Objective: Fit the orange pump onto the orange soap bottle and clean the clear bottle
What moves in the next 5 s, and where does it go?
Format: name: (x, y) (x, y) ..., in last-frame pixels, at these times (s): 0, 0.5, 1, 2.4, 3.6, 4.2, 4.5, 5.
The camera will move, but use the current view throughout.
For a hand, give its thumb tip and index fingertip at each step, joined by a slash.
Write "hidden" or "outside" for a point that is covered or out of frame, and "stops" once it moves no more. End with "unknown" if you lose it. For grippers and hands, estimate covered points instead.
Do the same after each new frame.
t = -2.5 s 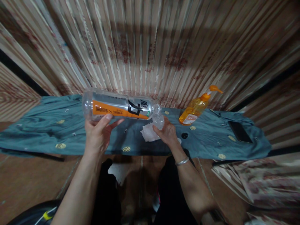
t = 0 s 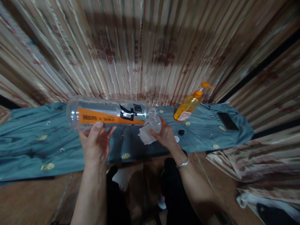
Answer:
left hand: (105, 121)/(98, 118) (106, 119)/(98, 113) (106, 118)/(99, 112) (106, 117)/(96, 108) (107, 118)/(93, 105) (105, 118)/(90, 106) (107, 118)/(87, 104) (107, 119)/(88, 105)

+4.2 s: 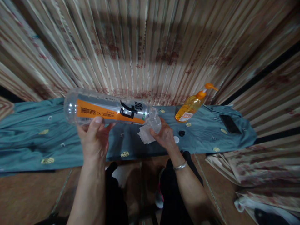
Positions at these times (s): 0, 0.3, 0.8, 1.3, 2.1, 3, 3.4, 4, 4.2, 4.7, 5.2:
left hand: (104, 116)/(90, 102) (106, 116)/(87, 100) (106, 117)/(87, 102) (105, 118)/(87, 103) (105, 118)/(89, 104) (106, 118)/(85, 102) (106, 118)/(88, 104) (106, 119)/(84, 100) (106, 118)/(84, 100) (107, 118)/(86, 101) (107, 118)/(84, 99)

